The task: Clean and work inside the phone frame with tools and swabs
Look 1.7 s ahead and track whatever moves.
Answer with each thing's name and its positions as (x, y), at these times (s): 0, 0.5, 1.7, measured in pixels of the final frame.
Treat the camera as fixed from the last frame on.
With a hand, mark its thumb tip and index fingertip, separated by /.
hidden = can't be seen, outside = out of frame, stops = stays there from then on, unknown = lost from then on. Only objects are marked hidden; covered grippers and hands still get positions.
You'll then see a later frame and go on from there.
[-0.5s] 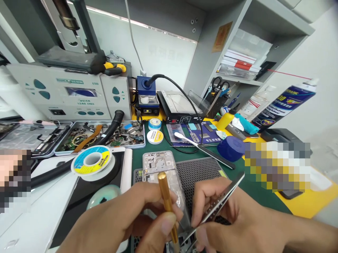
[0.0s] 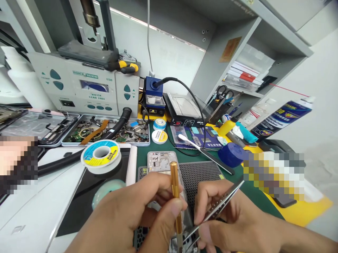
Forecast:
right hand: (195, 234)/(199, 222) (194, 231)/(199, 219) outside/(200, 231)

